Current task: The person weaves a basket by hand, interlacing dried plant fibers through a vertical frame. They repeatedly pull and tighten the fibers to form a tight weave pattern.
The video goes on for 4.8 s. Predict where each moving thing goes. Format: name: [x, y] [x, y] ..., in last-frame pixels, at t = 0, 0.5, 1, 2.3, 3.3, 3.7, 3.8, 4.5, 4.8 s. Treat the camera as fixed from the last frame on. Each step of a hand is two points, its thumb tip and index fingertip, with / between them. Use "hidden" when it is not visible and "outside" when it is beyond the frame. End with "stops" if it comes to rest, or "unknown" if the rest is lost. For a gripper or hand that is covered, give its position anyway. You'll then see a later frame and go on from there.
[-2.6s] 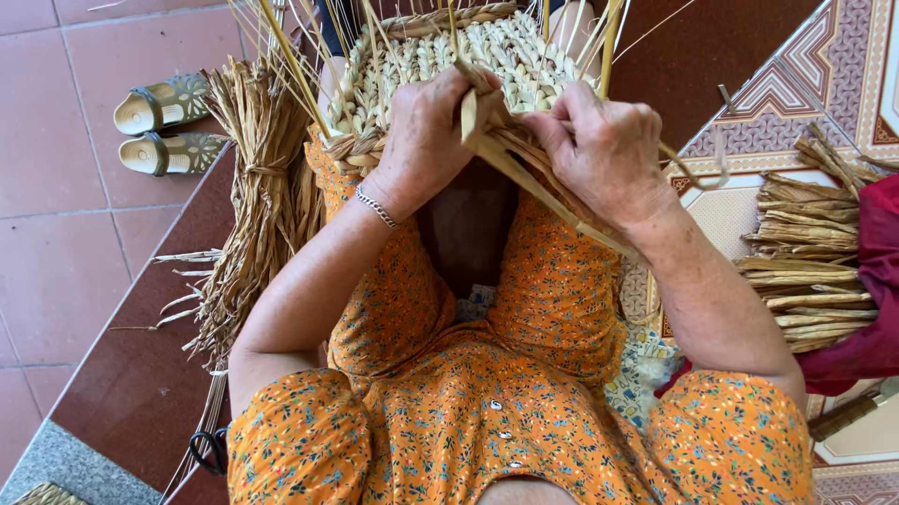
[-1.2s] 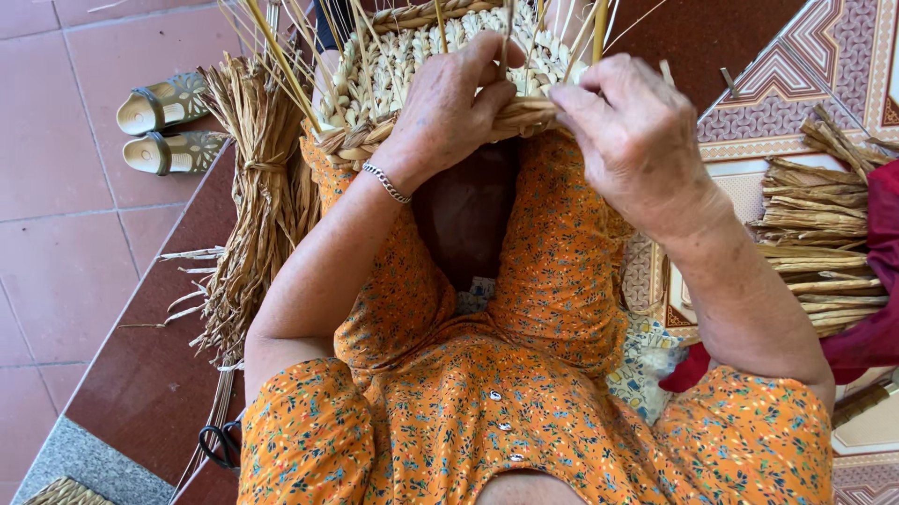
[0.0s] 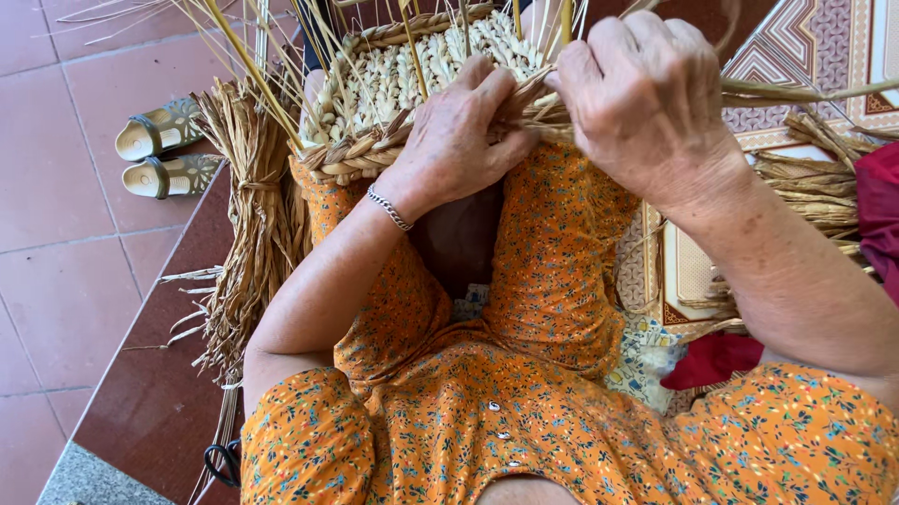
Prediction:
woven basket with upright frame: [428, 87] [429, 85] [437, 86] [431, 95] [431, 91] [428, 92] [435, 88] [400, 80] [400, 86]
left hand: [529, 134]/[500, 111] [500, 121]/[493, 104] [499, 86]/[481, 42] [543, 108]/[531, 96] [520, 93]/[484, 7] [519, 107]/[544, 75] [519, 112]/[545, 75] [521, 62]/[506, 42] [509, 93]/[510, 82]
right hand: [561, 78]/[585, 71] [549, 103]/[590, 81] [565, 109]/[603, 119] [599, 94]/[606, 76] [562, 153]/[602, 120] [567, 167]/[578, 132] [580, 165]/[579, 130] [534, 29]/[514, 30] [527, 47]/[499, 12]

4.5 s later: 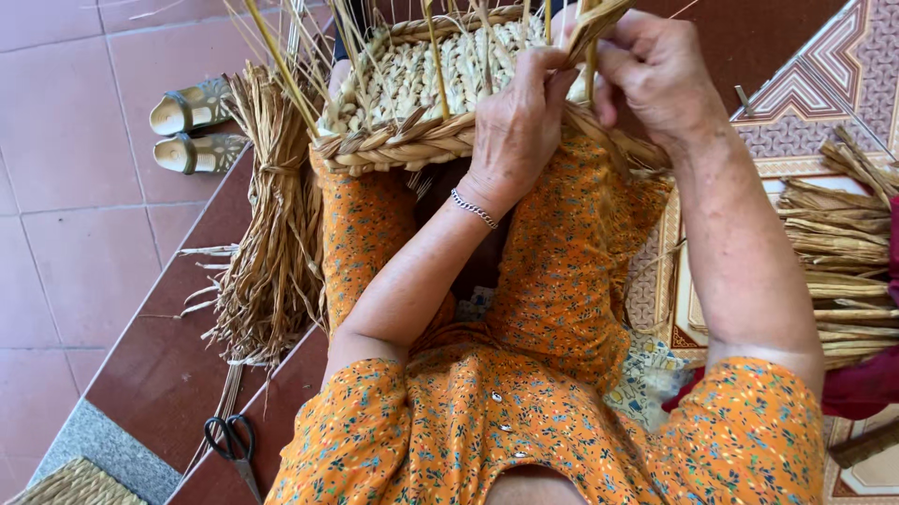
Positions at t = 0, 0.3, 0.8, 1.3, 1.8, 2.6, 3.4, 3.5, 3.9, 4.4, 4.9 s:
woven basket with upright frame: [447, 81] [445, 87] [455, 86] [465, 87] [460, 93] [394, 95] [577, 105] [574, 105] [564, 107] [584, 105] [563, 108]
left hand: [568, 74]/[556, 53] [551, 104]/[553, 92] [591, 88]/[553, 106] [600, 85]/[570, 98] [595, 83]/[559, 110] [219, 119]/[228, 156] [383, 98]/[384, 122] [386, 105]/[388, 120] [412, 111]/[377, 78] [450, 109]/[445, 100] [463, 166]/[455, 141]
right hand: [585, 42]/[565, 42] [577, 60]/[552, 23] [642, 57]/[618, 79] [641, 163]/[613, 148] [591, 84]/[591, 93] [568, 40]/[568, 35] [825, 65]/[836, 56] [835, 62]/[844, 46] [680, 164]/[717, 132] [509, 155]/[513, 144] [492, 169]/[487, 151]

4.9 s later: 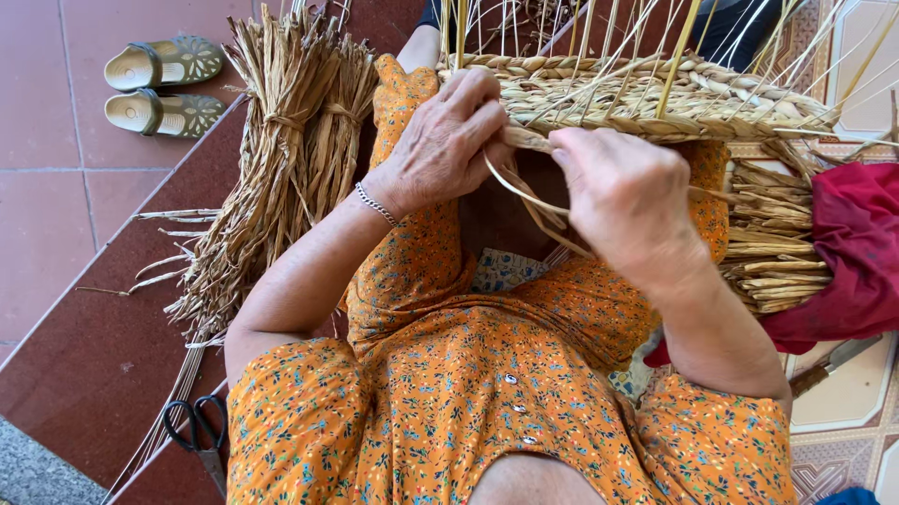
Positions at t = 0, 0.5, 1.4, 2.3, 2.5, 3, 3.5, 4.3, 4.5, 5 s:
woven basket with upright frame: [632, 95] [655, 96] [677, 110] [673, 97] [665, 95] [643, 86] [643, 89] [657, 94] [655, 95] [664, 86]
dried fiber strand: hidden hidden hidden [762, 228] [657, 205] [641, 147] [627, 167] [627, 207] hidden hidden
left hand: [507, 145]/[507, 117] [493, 114]/[487, 100] [459, 111]/[455, 100] [475, 113]/[471, 104] [487, 120]/[483, 109] [488, 140]/[485, 131] [499, 105]/[526, 59] [543, 143]/[545, 116] [529, 145]/[534, 128] [533, 99]/[526, 34]
right hand: [551, 149]/[550, 129] [525, 105]/[568, 114] [792, 209]/[788, 191] [753, 206]/[762, 202] [612, 193]/[628, 179] [499, 116]/[509, 111] [509, 191]/[527, 146] [588, 139]/[590, 140] [568, 135]/[600, 130] [577, 154]/[613, 140]

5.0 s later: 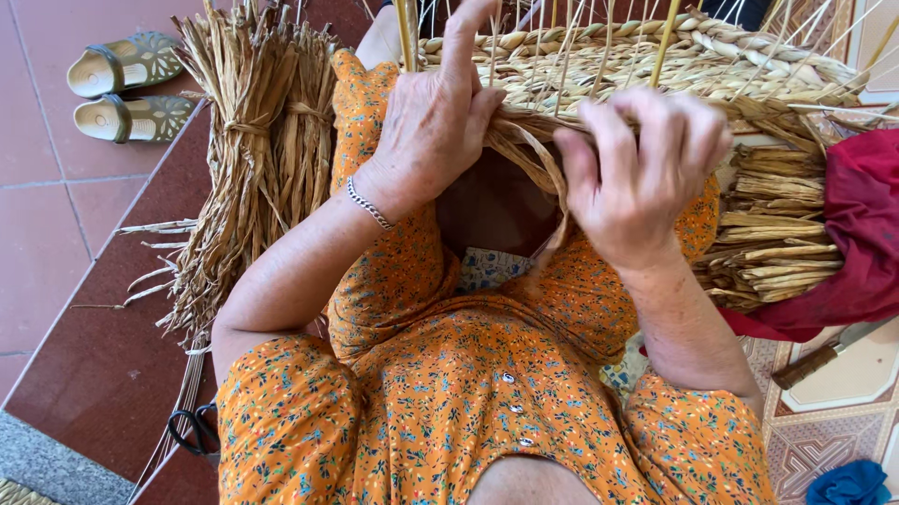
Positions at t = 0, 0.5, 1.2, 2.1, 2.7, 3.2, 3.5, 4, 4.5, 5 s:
woven basket with upright frame: [632, 70] [627, 78] [637, 89] [637, 69] [642, 83] [638, 90] [643, 97] [656, 117] [667, 110] [645, 85]
left hand: [496, 91]/[480, 22] [514, 108]/[529, 92] [542, 159]/[537, 124] [513, 84]/outside [540, 113]/[561, 81] [574, 158]/[566, 124] [559, 160]/[548, 133] [547, 105]/[555, 93] [544, 112]/[545, 99] [525, 115]/[522, 94]
right hand: [543, 149]/[578, 132] [551, 193]/[565, 158] [597, 127]/[607, 130] [582, 136]/[619, 109] [578, 148]/[590, 122] [586, 129]/[592, 127] [584, 113]/[612, 106] [799, 172]/[794, 184] [768, 183]/[758, 176] [717, 215]/[719, 223]

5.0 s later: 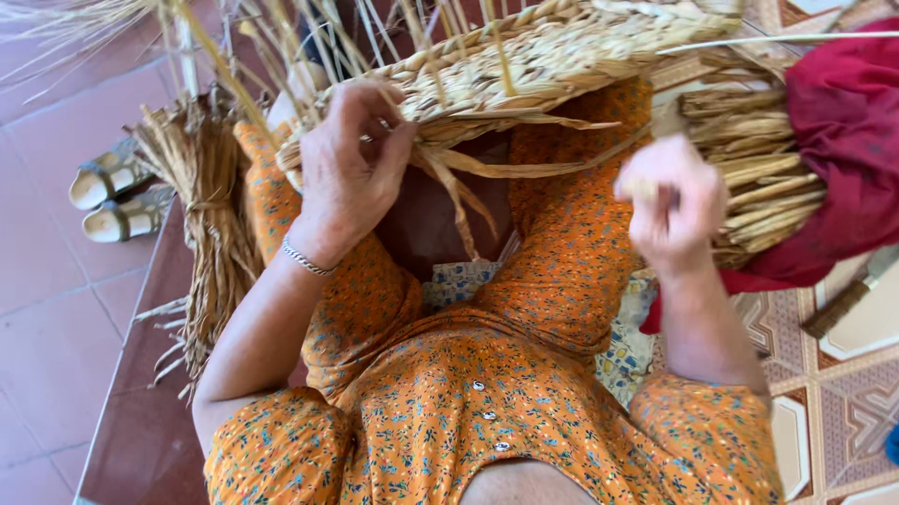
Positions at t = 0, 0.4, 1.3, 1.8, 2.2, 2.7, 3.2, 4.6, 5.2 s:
dried fiber strand: [643, 188] [582, 129] [550, 122] [657, 78] hidden hidden hidden hidden hidden
left hand: [412, 127]/[398, 109] [423, 166]/[418, 159] [429, 102]/[437, 74] [466, 163]/[456, 113] [441, 122]/[439, 100] [443, 88]/[425, 71] [451, 84]/[459, 64] [463, 129]/[475, 110] [477, 78]/[446, 7]
right hand: [637, 171]/[644, 177] [444, 131]/[462, 119] [484, 187]/[482, 140] [493, 105]/[496, 93] [491, 123]/[504, 76] [485, 95]/[518, 90] [507, 130]/[504, 111] [502, 102]/[530, 77] [539, 106]/[579, 94]

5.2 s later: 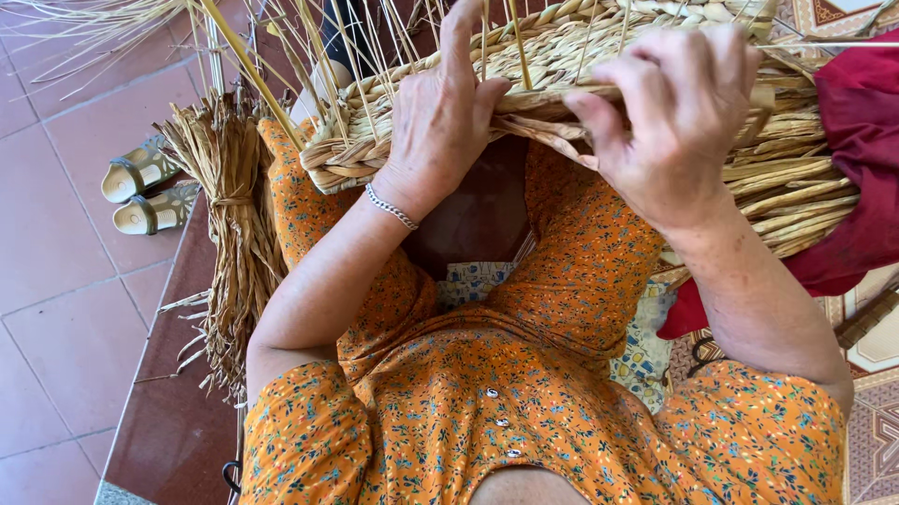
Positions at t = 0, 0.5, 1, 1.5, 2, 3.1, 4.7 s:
woven basket with upright frame: [523, 79] [519, 77] [502, 72] [497, 79] [506, 69] [517, 81] [470, 113]
left hand: [499, 81]/[467, 12] [477, 115]/[502, 61] [470, 70]/[451, 39] [473, 59]/[465, 61] [476, 99]/[486, 64] [299, 147]/[283, 133] [258, 140]/[263, 143]
right hand: [562, 107]/[603, 94] [557, 142]/[558, 119] [519, 57]/[516, 54] [496, 3]/outside [507, 54]/[504, 27] [688, 97]/[673, 83] [774, 170]/[763, 172]

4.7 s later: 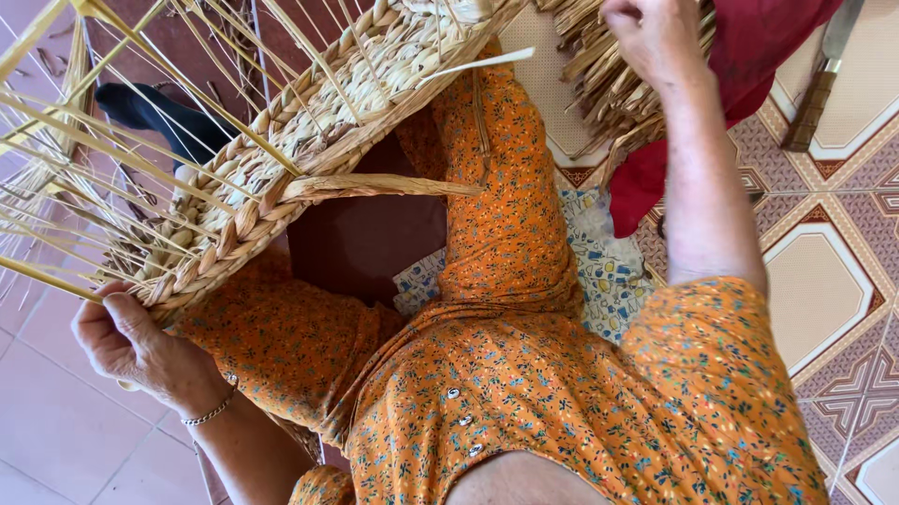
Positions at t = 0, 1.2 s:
woven basket with upright frame: [302, 147] [264, 157]
dried fiber strand: [618, 17] [453, 113]
left hand: [112, 299]/[123, 297] [329, 223]/[311, 189]
right hand: [621, 20]/[612, 27] [318, 155]/[326, 147]

